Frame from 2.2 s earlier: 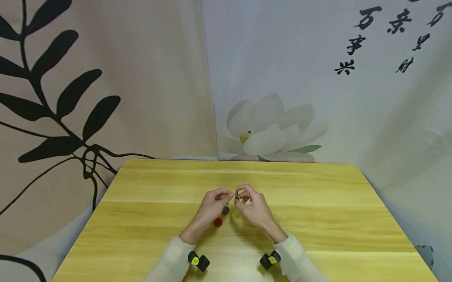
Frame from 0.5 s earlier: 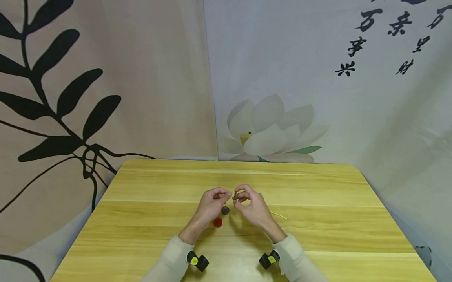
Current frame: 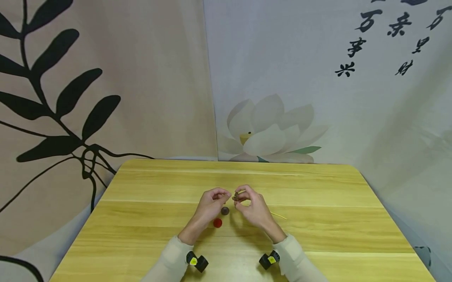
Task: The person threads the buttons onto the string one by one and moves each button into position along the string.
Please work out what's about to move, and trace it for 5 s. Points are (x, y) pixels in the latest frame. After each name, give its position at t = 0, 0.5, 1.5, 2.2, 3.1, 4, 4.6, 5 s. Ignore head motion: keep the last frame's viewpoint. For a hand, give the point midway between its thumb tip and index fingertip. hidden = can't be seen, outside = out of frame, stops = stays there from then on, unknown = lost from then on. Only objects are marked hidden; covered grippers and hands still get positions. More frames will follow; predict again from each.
brown round button: (236, 197) (238, 196) (244, 199) (247, 203) (228, 208) (231, 208) stops
thin yellow string: (244, 201) (246, 200) (247, 201) (245, 201) (235, 213) stops
red round button: hidden hidden (255, 206) (255, 206) (242, 212) stops
right hand: (231, 198) (232, 198) (239, 199) (243, 203) (240, 206) (225, 211) stops

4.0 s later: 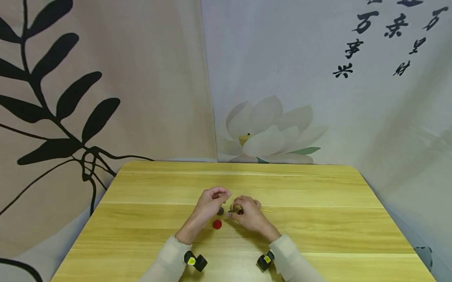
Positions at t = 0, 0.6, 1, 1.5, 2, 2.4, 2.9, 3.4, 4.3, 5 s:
brown round button: (231, 209) (228, 210) (232, 209) (231, 209) (234, 210) (238, 211) (242, 211) (244, 211) hidden (243, 211)
thin yellow string: (236, 212) (236, 212) (236, 212) (234, 211) (235, 210) (237, 207) (239, 207) (238, 206) (237, 204) (241, 200)
red round button: (240, 211) (240, 211) (240, 211) (240, 211) (244, 211) (249, 210) (251, 211) (252, 210) hidden hidden
left hand: (226, 194) (226, 194) (226, 194) (225, 194) (223, 193) (219, 191) (215, 189) (214, 188) (222, 193) (222, 195)
right hand: (225, 213) (225, 213) (225, 213) (225, 215) (227, 213) (232, 212) (236, 212) (236, 212) (222, 197) (226, 198)

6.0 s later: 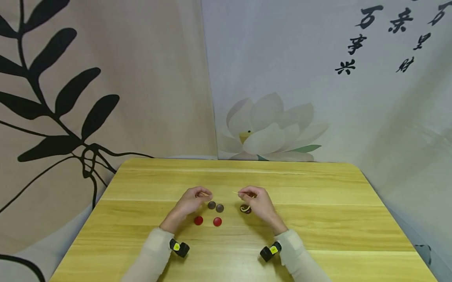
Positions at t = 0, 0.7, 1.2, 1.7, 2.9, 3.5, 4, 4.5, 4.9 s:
brown round button: (212, 205) (212, 205) (212, 205) (212, 205) (212, 197) (211, 192) (213, 189) (217, 187) (221, 189)
left hand: (208, 196) (207, 201) (208, 203) (207, 205) (206, 196) (205, 192) (207, 189) (211, 187) (216, 188)

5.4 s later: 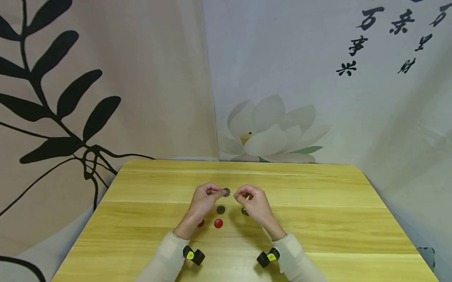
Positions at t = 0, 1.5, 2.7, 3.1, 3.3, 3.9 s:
thin yellow string: (249, 198) (245, 199) (240, 203) stops

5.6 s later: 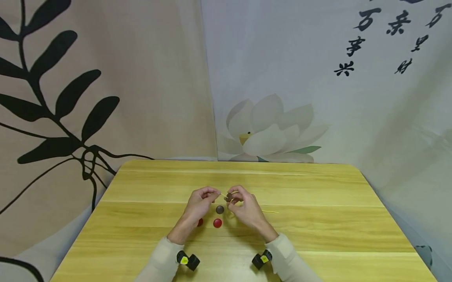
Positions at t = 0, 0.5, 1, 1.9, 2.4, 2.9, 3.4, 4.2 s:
brown round button: (228, 198) (230, 198) (232, 198) (233, 201) (235, 203) (239, 207) stops
thin yellow string: (236, 204) (237, 202) (238, 201) (228, 198) (229, 198) stops
left hand: (215, 192) (212, 191) (210, 189) stops
right hand: (224, 200) (224, 199) (226, 199) (229, 200) (231, 204) (233, 208) stops

